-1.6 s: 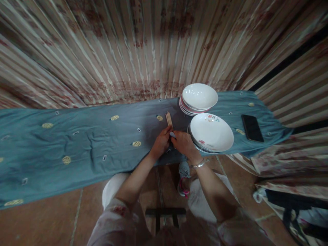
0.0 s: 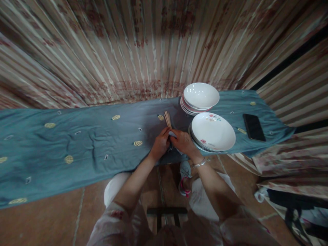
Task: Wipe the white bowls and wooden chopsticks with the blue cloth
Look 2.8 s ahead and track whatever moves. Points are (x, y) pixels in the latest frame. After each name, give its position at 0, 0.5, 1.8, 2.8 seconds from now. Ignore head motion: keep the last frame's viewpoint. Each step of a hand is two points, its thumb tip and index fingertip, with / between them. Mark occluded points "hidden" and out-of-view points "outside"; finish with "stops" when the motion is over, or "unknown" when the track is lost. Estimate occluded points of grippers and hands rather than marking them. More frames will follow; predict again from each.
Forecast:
bunch of wooden chopsticks: (169, 123) (172, 123) (172, 124) (174, 133)
blue cloth: (172, 134) (174, 133) (171, 131) (156, 143)
left hand: (168, 139)/(173, 131) (170, 139)/(174, 131) (169, 141)/(173, 130) (146, 141)/(147, 132)
right hand: (172, 136)/(169, 134) (174, 135)/(172, 132) (172, 133)/(170, 129) (199, 117)/(203, 97)

